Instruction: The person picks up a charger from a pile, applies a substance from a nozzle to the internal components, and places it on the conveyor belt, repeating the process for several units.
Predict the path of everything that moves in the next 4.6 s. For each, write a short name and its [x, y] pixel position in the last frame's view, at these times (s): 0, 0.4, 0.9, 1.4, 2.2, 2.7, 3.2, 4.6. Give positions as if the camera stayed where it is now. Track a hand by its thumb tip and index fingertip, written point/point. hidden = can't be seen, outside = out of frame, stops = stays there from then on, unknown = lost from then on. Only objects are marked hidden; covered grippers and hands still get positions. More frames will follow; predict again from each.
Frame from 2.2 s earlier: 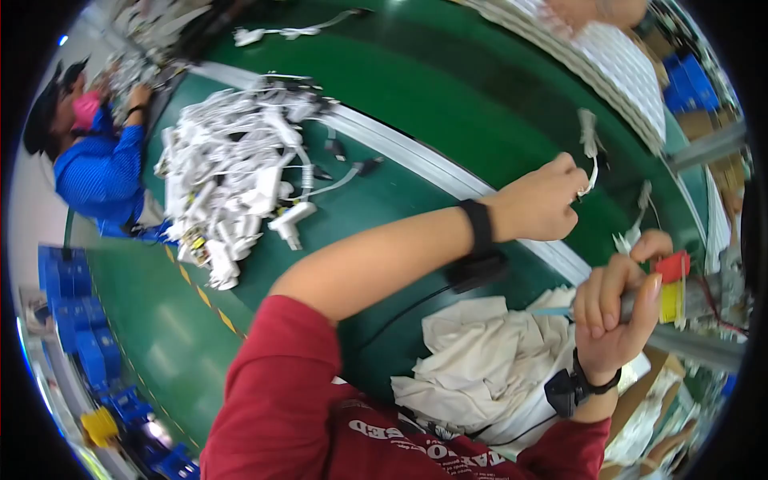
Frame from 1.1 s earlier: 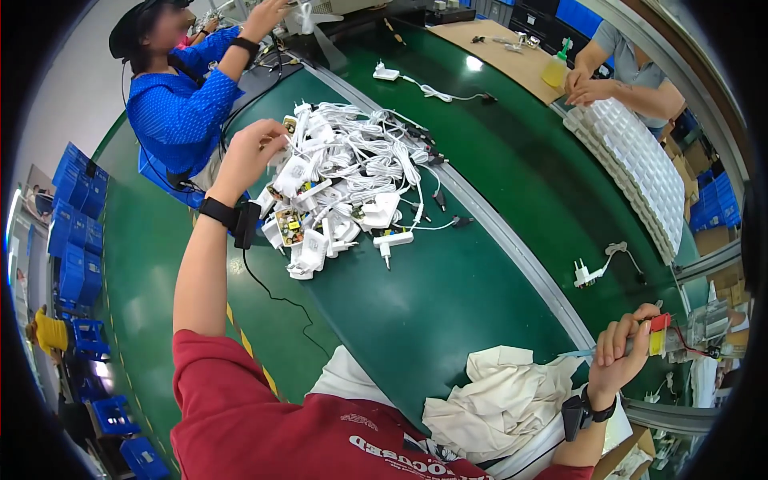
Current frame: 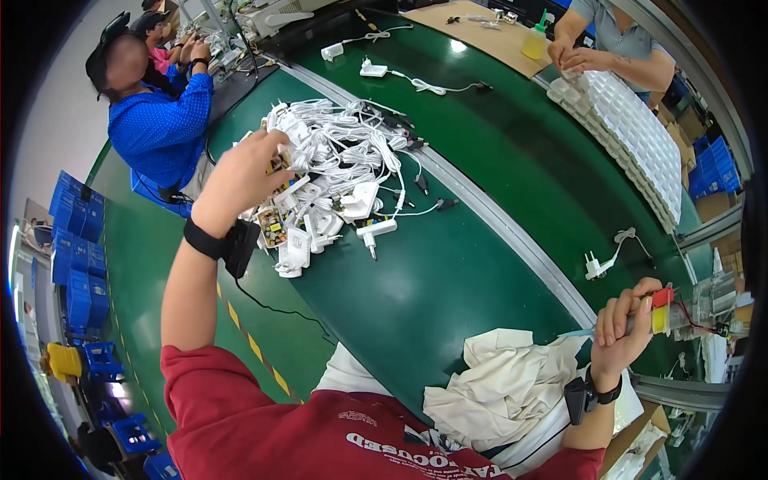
white charger with cable: [278, 161] [285, 82] [369, 57] [588, 201] [560, 336] [561, 329] [561, 316] [583, 289]
left hand: [286, 168]/[285, 143] [294, 48]/[314, 61] [404, 39]/[409, 56] [606, 207]/[608, 185] [555, 346]/[572, 329] [557, 338]/[572, 324] [555, 319]/[573, 307] [583, 309]/[594, 297]
right hand: [652, 295]/[639, 290] [650, 297]/[636, 291] [650, 295]/[636, 291] [652, 291]/[638, 286] [660, 285]/[647, 294] [668, 285]/[650, 288] [660, 294]/[642, 299] [664, 303]/[647, 290]

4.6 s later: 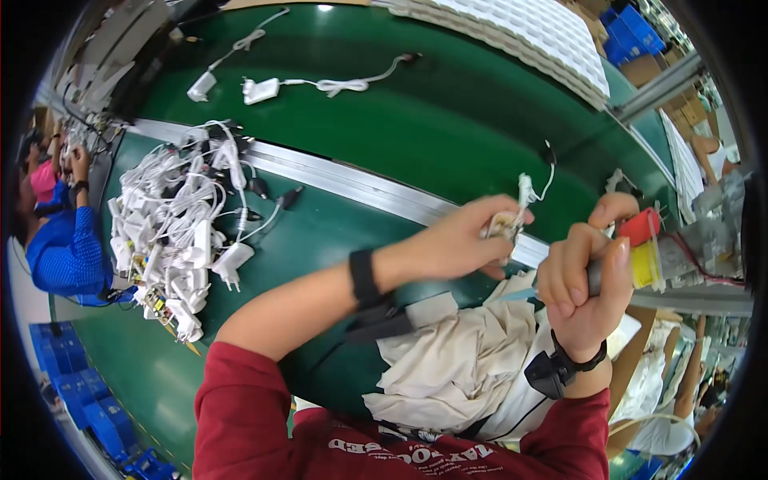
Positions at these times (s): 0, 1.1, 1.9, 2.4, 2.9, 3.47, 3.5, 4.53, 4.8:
glue dispenser with blue nozzle: [640, 262] [643, 241] [632, 255] [633, 271] [626, 281] hidden hidden [633, 278] [631, 271]
white charger with cable: [504, 226] [536, 199] stops
white charger with cable: [260, 90] [465, 248] [491, 305] [481, 290] [478, 290] [486, 295] [486, 295] [498, 220] [487, 159]
left hand: [515, 249]/[528, 224] [451, 220]/[466, 219] [489, 321]/[505, 287] [477, 291]/[491, 266] [474, 287]/[491, 262] [465, 270]/[500, 264] [466, 270]/[501, 264] [503, 217]/[517, 195] [479, 182]/[480, 147]
right hand: [635, 234]/[598, 215] [632, 207]/[599, 203] [618, 223]/[591, 237] [625, 233]/[587, 223] [615, 257]/[584, 255] unknown

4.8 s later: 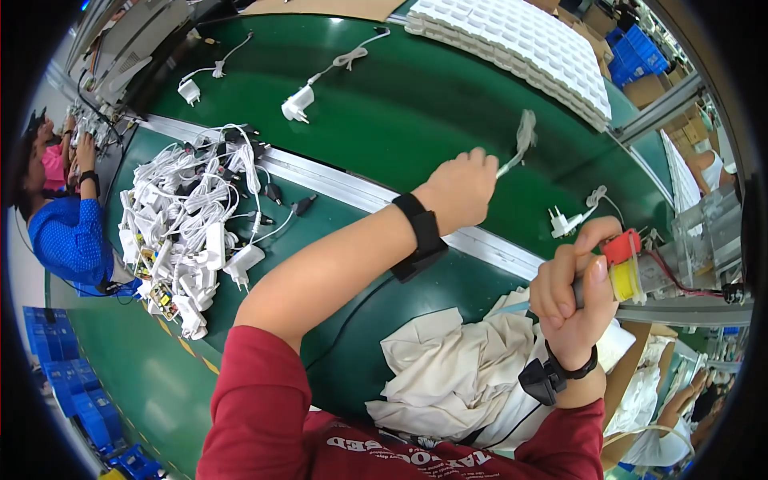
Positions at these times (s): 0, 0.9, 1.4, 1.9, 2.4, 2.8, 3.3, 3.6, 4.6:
glue dispenser with blue nozzle: [622, 277] [633, 261] [623, 263] [622, 260] [613, 279] [608, 287] [615, 277] [624, 276] [623, 265]
white charger with cable: [493, 176] [500, 192] [500, 192] [500, 192] [500, 192] [500, 192] [500, 192] [500, 192] hidden
white charger with cable: [298, 103] [454, 231] [489, 314] [485, 311] [477, 294] [485, 298] [487, 297] [475, 282] [573, 194]
left hand: [484, 197]/[487, 165] [459, 212]/[455, 213] [487, 329]/[504, 294] [485, 327]/[502, 292] [476, 296]/[490, 270] [476, 293]/[501, 271] [479, 291]/[504, 271] [483, 274]/[494, 253] [221, 248]/[219, 242]
right hand: [605, 257]/[584, 244] [624, 225]/[594, 222] [608, 232]/[580, 236] [610, 223]/[580, 236] [597, 263]/[573, 252] [588, 277]/[570, 260] [598, 246]/[574, 240] [616, 256]/[587, 242] [604, 233]/[584, 232]

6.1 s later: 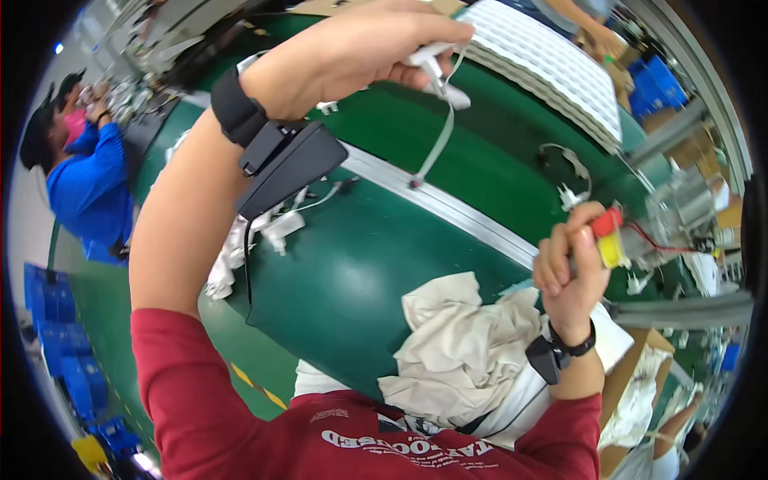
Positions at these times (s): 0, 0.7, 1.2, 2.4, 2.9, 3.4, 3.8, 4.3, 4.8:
glue dispenser with blue nozzle: [608, 246] [631, 233] [622, 235] [614, 247] stops
white charger with cable: [430, 58] [520, 270] [523, 270] [516, 256] [521, 258] [524, 257] [533, 236] [531, 190] [531, 190]
white charger with cable: [326, 107] [326, 107] [326, 107] [326, 107] [326, 107] [326, 107] [326, 107] [394, 112] [465, 124]
left hand: [474, 31]/[469, 41] [508, 278]/[512, 268] [507, 300]/[522, 277] [499, 273]/[515, 255] [501, 269]/[519, 258] [503, 269]/[523, 259] [522, 252]/[535, 234] [462, 124]/[458, 86] [471, 140]/[468, 132]
right hand: [590, 223]/[577, 225] [611, 202]/[597, 206] [606, 207]/[590, 217] [603, 217]/[583, 226] [600, 225]/[580, 222] [591, 233]/[575, 226] [604, 228]/[581, 216] [596, 229]/[579, 225] [592, 226]/[577, 226]

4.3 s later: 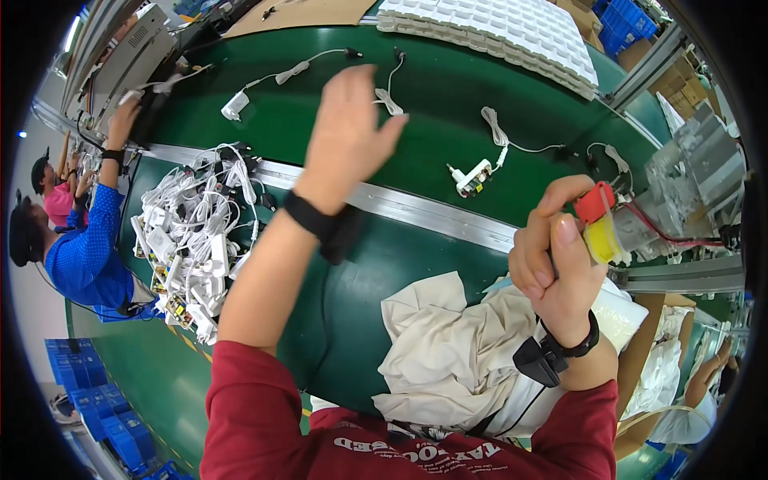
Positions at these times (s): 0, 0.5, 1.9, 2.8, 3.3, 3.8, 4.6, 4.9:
white charger with cable: [367, 124] [391, 113] [475, 298] [475, 302] [474, 302] [473, 301] [474, 300] [472, 291]
left hand: [396, 110]/[379, 70] [410, 126]/[409, 116] [481, 309]/[497, 272] [481, 312]/[495, 279] [480, 311]/[494, 282] [481, 309]/[493, 282] [481, 307]/[496, 278] [474, 290]/[491, 267]
right hand: [570, 215]/[549, 209] [563, 212]/[546, 211] [571, 189]/[550, 203] [568, 191]/[555, 209] unknown

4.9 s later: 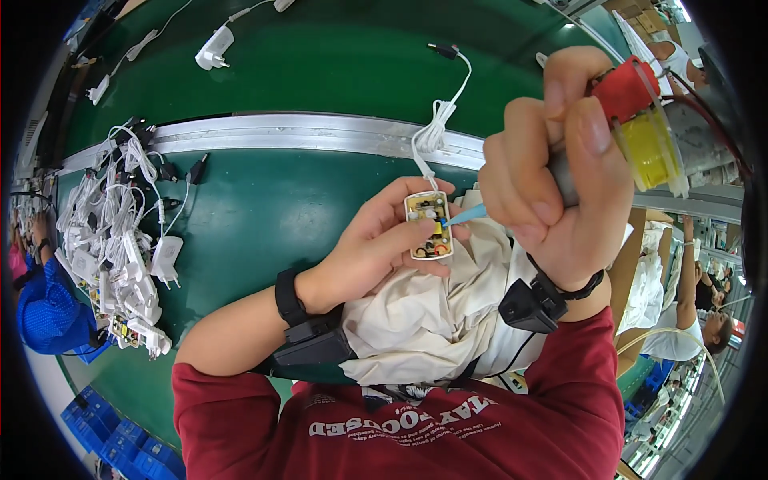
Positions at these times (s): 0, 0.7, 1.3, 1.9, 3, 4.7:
glue dispenser with blue nozzle: [644, 148] [640, 169] [629, 185] [652, 170] [620, 133] [632, 122]
white charger with cable: [428, 226] [421, 215] [432, 218] [453, 186] [447, 31] [447, 31]
white charger with cable: [214, 48] [214, 48] [214, 48] [214, 48] [214, 48] [437, 229]
left hand: [431, 222]/[448, 189] [419, 205]/[441, 176] [408, 192]/[453, 176] [447, 171]/[471, 148] outside [447, 240]/[459, 191]
right hand: [593, 85]/[549, 103] [604, 108]/[549, 113] [596, 155]/[549, 154] [648, 147]/[558, 100] [568, 86]/[533, 76] [586, 57]/[546, 74]

